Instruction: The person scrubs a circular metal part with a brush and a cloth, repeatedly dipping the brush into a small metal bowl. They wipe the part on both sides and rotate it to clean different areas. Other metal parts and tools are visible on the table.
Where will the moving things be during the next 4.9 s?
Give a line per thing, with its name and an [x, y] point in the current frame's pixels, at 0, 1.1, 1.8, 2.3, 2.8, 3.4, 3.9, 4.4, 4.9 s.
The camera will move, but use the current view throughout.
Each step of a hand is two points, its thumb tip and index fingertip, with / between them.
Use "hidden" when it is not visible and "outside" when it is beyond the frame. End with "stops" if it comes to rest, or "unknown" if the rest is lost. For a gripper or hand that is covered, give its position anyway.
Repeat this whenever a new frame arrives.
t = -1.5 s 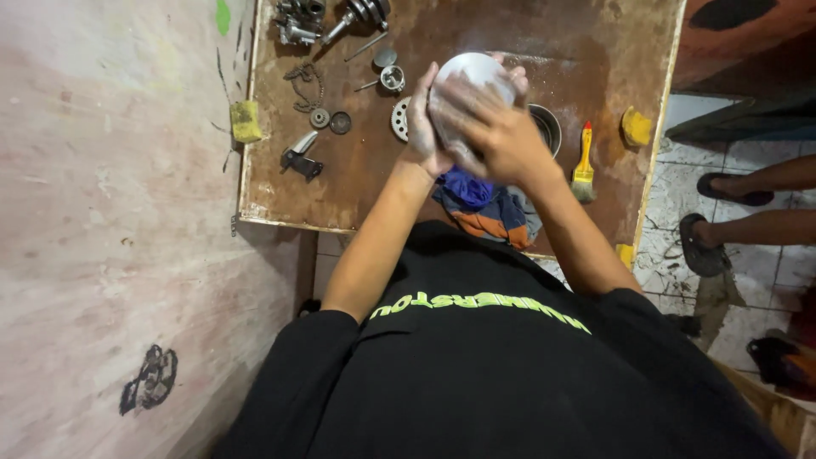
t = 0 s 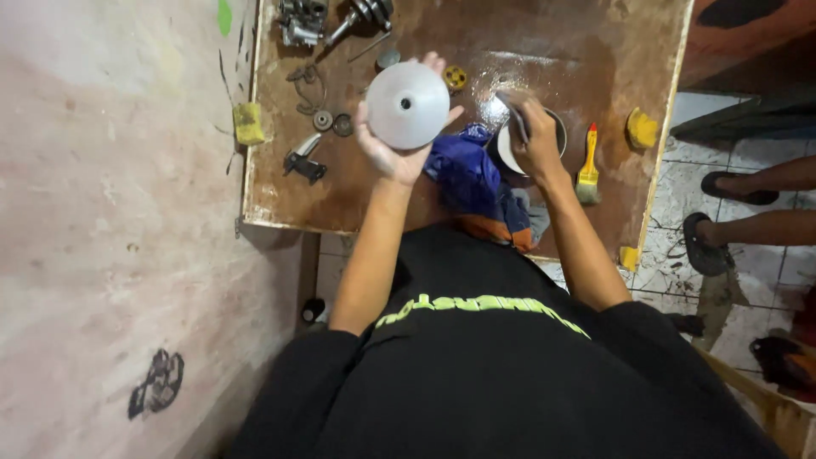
round finned metal pulley plate: [407, 105] [410, 95] [460, 109] [440, 102] [418, 115] [440, 114] [455, 128] [451, 117] [439, 117]
dark folded abrasive pad: [514, 115] [530, 118] [465, 96] [424, 110] [433, 126] [421, 127] [459, 108] [457, 127] [505, 91]
left hand: [361, 100]/[417, 59] [360, 85]/[401, 45] [419, 90]/[457, 69] [395, 86]/[441, 58] [367, 95]/[415, 59] [375, 95]/[455, 71] [387, 100]/[461, 93] [398, 102]/[444, 94] [423, 120]/[433, 99]
right hand: [511, 120]/[500, 94] [538, 112]/[526, 112] [457, 109]/[460, 64] [424, 156]/[404, 115] [437, 132]/[435, 89] [415, 179]/[404, 132] [440, 132]/[444, 85] [448, 170]/[437, 136] [503, 101]/[496, 79]

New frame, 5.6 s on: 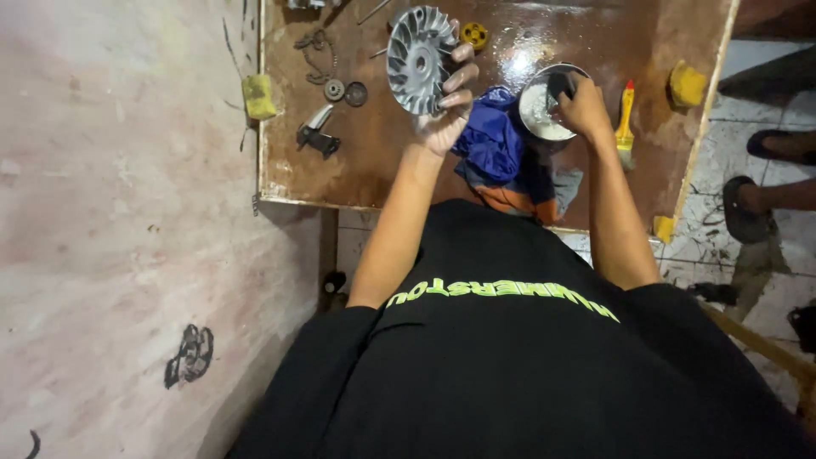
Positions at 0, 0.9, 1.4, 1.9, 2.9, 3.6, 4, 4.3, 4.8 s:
round finned metal pulley plate: [423, 60] [451, 64] [458, 68] [433, 38] [453, 25] [460, 14] [421, 29] [408, 19] [459, 29]
dark folded abrasive pad: [558, 87] [461, 107] [486, 75] [440, 82] [482, 47] [470, 33] [582, 85] [575, 81] [481, 31]
left hand: [423, 57]/[454, 32] [398, 53]/[459, 9] [404, 51]/[466, 15] [381, 31]/outside [397, 7]/outside outside outside outside [406, 7]/outside
right hand: [561, 94]/[560, 79] [458, 121]/[442, 87] [501, 78]/[493, 51] [447, 104]/[427, 69] [476, 63]/[470, 40] [475, 43]/[458, 23] [584, 75]/[592, 71] [567, 99]/[579, 96] [498, 44]/[498, 17]

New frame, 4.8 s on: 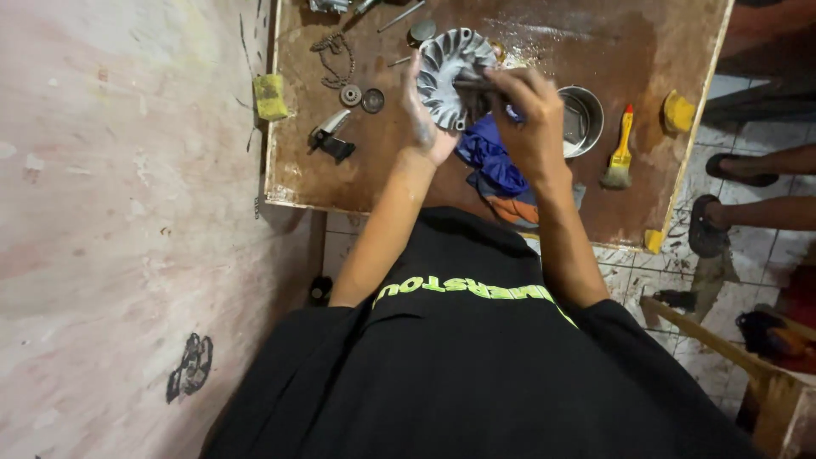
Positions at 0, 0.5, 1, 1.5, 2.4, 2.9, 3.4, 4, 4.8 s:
round finned metal pulley plate: [458, 79] [456, 82] [459, 86] [433, 77] [456, 60] [461, 68] [459, 72] [459, 69] [433, 90]
dark folded abrasive pad: [478, 85] [519, 90] [502, 98] [562, 84] [528, 73] [500, 82] [507, 98] [518, 95] [558, 120]
left hand: [412, 56]/[465, 44] [408, 58]/[466, 46] [420, 62]/[464, 53] [391, 56]/[449, 41] [418, 53]/[435, 30] [416, 54]/[445, 38] [412, 58]/[436, 40] [413, 45]/[446, 34] [427, 93]/[470, 61]
right hand: [492, 97]/[494, 76] [516, 89]/[521, 82] [504, 105]/[506, 91] [561, 88]/[565, 79] [527, 81]/[543, 62] [498, 81]/[499, 72] [510, 99]/[502, 85] [531, 95]/[526, 87] [555, 122]/[559, 115]

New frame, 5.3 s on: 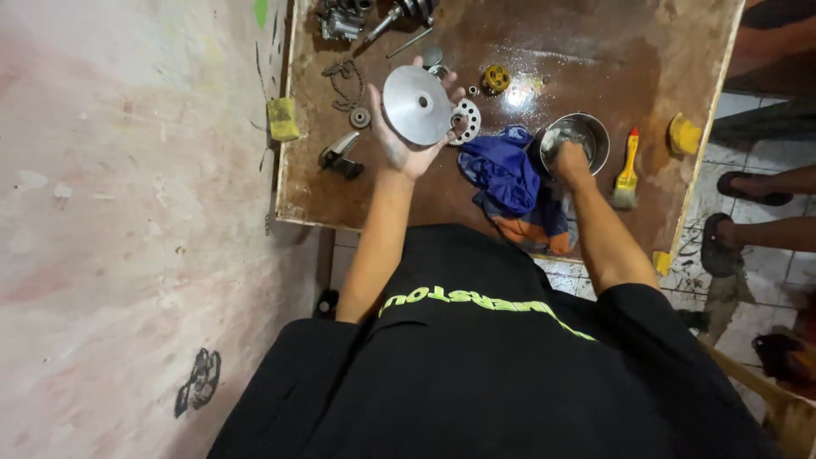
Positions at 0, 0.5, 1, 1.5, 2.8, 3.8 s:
round finned metal pulley plate: [418, 105] [441, 109] [483, 116] [487, 112] [462, 101] [456, 114]
dark folded abrasive pad: [561, 144] [624, 104] [498, 111] [491, 91] [474, 110] [465, 126]
left hand: [369, 84]/[417, 52] [391, 88]/[434, 53] [432, 76]/[496, 57] [444, 76]/[510, 57] [418, 79]/[445, 42] [416, 87]/[463, 56]
right hand: [558, 149]/[563, 150] [613, 116]/[613, 117] [523, 116]/[513, 86] [478, 149]/[483, 103] [467, 131]/[471, 121] [460, 140]/[462, 103]

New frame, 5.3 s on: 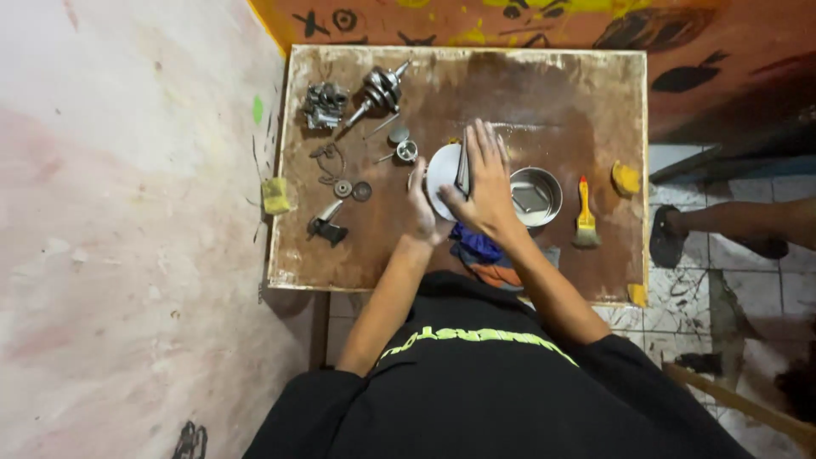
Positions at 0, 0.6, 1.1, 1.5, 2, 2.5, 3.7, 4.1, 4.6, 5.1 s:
round finned metal pulley plate: [455, 181] [441, 199] [427, 200] [441, 190] [486, 201] [446, 180] [417, 183] [452, 158] [430, 169] [442, 174]
dark folded abrasive pad: [464, 170] [450, 188] [439, 208] [470, 180] [456, 212] [443, 195] [516, 191] [454, 153] [462, 164] [464, 176]
left hand: [416, 165]/[436, 152] [403, 170]/[450, 162] [392, 186]/[427, 176] [404, 181]/[439, 164] [440, 206]/[462, 159] [399, 177]/[429, 140] [366, 176]/[405, 146] [403, 150]/[441, 122] [383, 156]/[427, 125] [393, 157]/[441, 136]
right hand: [428, 200]/[460, 131] [433, 216]/[439, 160] [437, 219]/[432, 183] [460, 197]/[457, 158] [454, 217]/[441, 176] [444, 210]/[438, 167] [519, 184]/[518, 177] [448, 185]/[446, 153] [458, 176]/[456, 140] [439, 229]/[429, 191]

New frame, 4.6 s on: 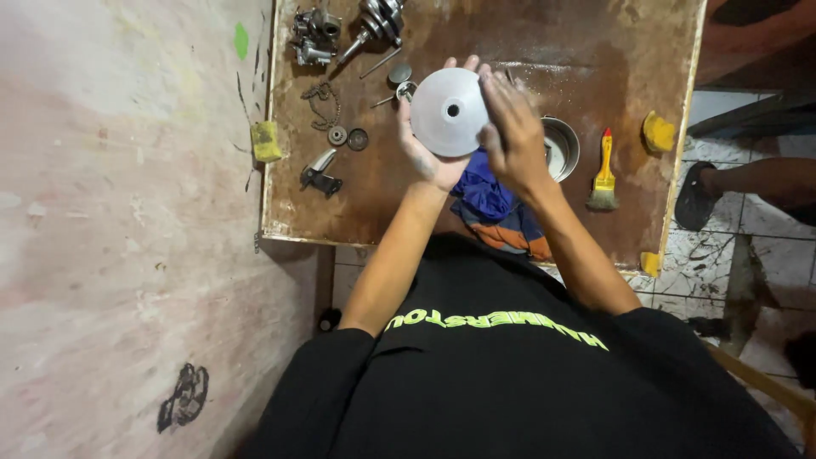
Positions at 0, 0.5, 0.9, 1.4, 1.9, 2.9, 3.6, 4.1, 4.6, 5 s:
round finned metal pulley plate: [451, 112] [466, 120] [453, 119] [448, 133] [473, 119] [496, 100] [471, 124] [464, 111] [461, 107] [467, 94]
dark folded abrasive pad: [491, 108] [492, 122] [531, 144] [527, 142] [492, 105] [491, 114] [475, 102] [471, 84] [466, 80] [460, 78]
left hand: [397, 95]/[451, 57] [408, 97]/[467, 72] [428, 110]/[445, 84] [409, 122]/[440, 96] [435, 108]/[457, 72] [456, 77]/[517, 58] [435, 95]/[475, 78] [439, 78]/[482, 66] [429, 77]/[472, 59] [426, 71]/[470, 57]
right hand: [484, 122]/[486, 77] [458, 184]/[449, 139] [523, 148]/[538, 136] [525, 137]/[537, 131] [496, 128]/[493, 79] [481, 141]/[476, 101] [479, 113]/[474, 97] [480, 99]/[474, 86] [471, 95]/[466, 78] [450, 109]/[452, 58]

